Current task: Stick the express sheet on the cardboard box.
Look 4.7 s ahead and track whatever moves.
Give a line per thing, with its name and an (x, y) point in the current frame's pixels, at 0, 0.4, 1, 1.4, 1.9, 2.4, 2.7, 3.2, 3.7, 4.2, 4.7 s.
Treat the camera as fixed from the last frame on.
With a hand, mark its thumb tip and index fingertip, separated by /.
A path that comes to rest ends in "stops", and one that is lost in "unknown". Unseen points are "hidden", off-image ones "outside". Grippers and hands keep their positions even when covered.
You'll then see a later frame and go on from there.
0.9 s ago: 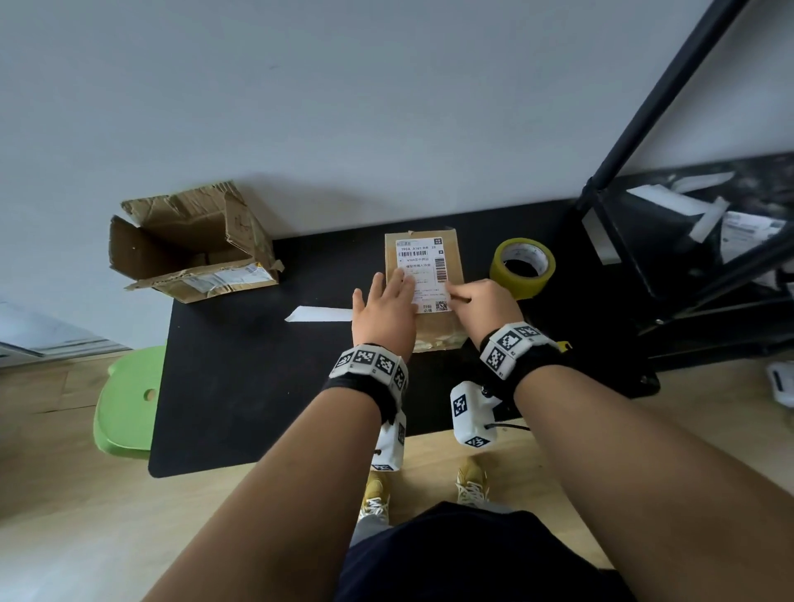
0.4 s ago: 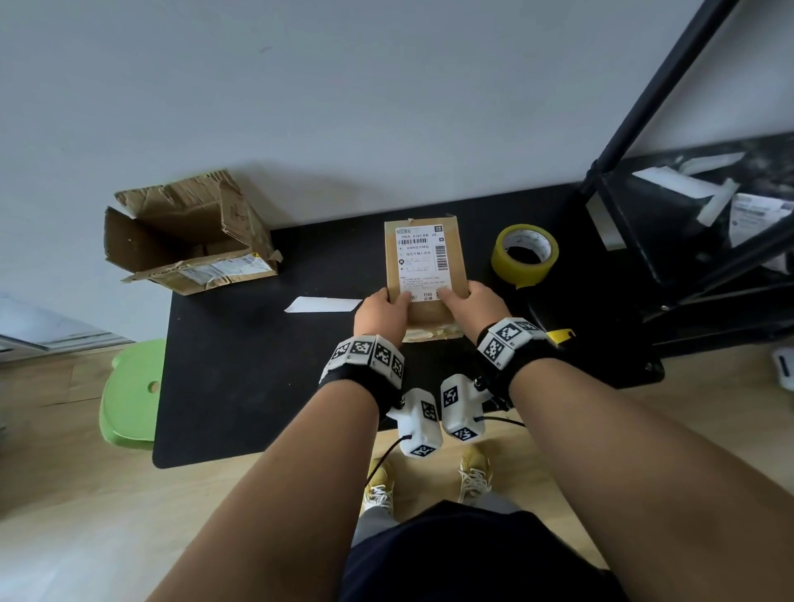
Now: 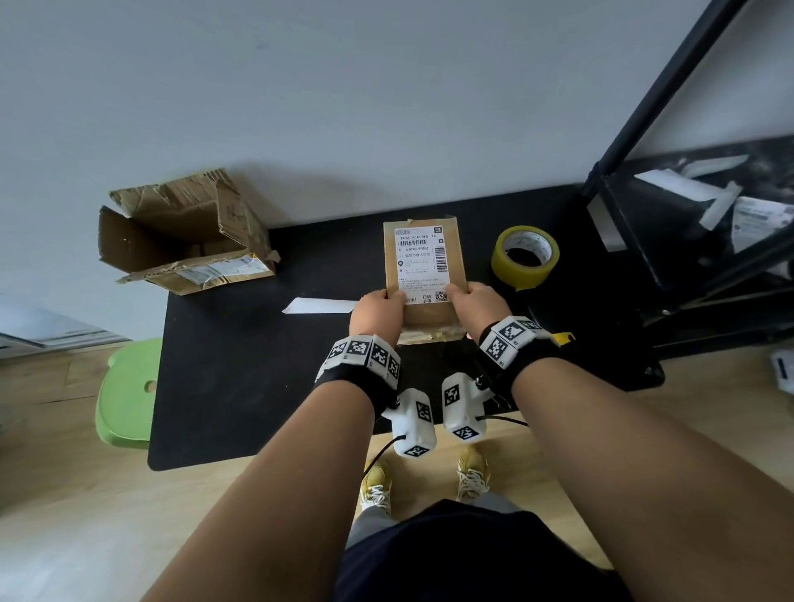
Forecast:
sealed cardboard box with shipping label: (424, 279) (424, 277) (423, 277) (424, 276) (395, 236) (394, 230) (384, 230) stops
yellow tape roll: (525, 256) (525, 256) (525, 256) (525, 256) (525, 256) (525, 256) (517, 256) (527, 240) (536, 213) stops
yellow and black utility knife: (557, 339) (557, 339) (557, 339) (557, 339) (557, 339) (557, 339) (557, 339) (557, 339) (557, 339) (557, 297) (555, 282)
left hand: (399, 289)/(400, 299) (400, 275)/(395, 233) (408, 267)/(403, 228) (404, 271)/(379, 260) (370, 244)/(361, 227) (371, 245)/(362, 204) (447, 239)/(455, 203) (476, 256)/(479, 227) (478, 266)/(474, 237) (478, 291)/(475, 263) (472, 294)/(473, 260)
right hand: (447, 280)/(453, 290) (439, 265)/(459, 247) (433, 244)/(440, 215) (440, 255)/(462, 261) (421, 234)/(419, 220) (459, 224)/(459, 216) (542, 259)/(529, 245) (550, 250)/(536, 245) (562, 227)/(547, 233) (523, 311)/(541, 290) (537, 283)/(532, 292)

